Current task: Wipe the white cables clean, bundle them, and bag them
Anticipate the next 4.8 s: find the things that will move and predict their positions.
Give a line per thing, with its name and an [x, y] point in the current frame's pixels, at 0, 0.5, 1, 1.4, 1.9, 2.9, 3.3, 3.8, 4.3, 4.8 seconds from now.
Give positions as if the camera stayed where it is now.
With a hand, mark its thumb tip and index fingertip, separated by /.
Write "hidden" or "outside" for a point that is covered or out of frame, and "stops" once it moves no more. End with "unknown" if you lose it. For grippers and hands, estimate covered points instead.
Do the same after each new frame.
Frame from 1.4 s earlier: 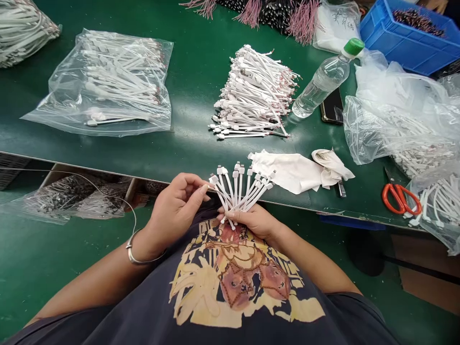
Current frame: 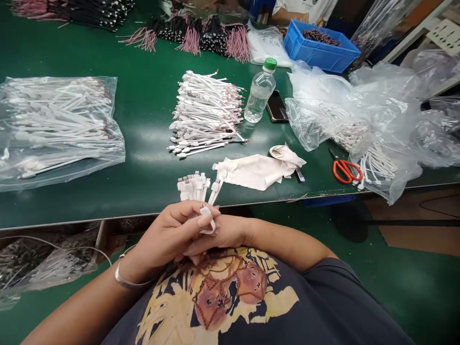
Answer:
handful of white cables: [200, 194] [191, 188] [188, 187] [187, 188] [186, 190] stops
small metal blade: [300, 174] [298, 170] [297, 167] [297, 165] [295, 152] [212, 175] [210, 174] stops
left hand: [210, 217]/[215, 218] [208, 178]/[202, 186] [203, 176]/[209, 178] [203, 178]/[208, 180] [205, 180]/[203, 190] [202, 180]/[208, 184] [201, 179]/[203, 189] [201, 179]/[206, 184] [201, 181]/[203, 190] [202, 181]/[206, 187]
right hand: [183, 261]/[193, 261] [288, 157]/[284, 160] [277, 157]/[278, 154] [296, 156]/[297, 158] [296, 154]/[296, 154] [216, 179]/[207, 171] [213, 181]/[207, 172] [213, 180]/[205, 173] [210, 181]/[205, 182] [212, 180]/[203, 174]

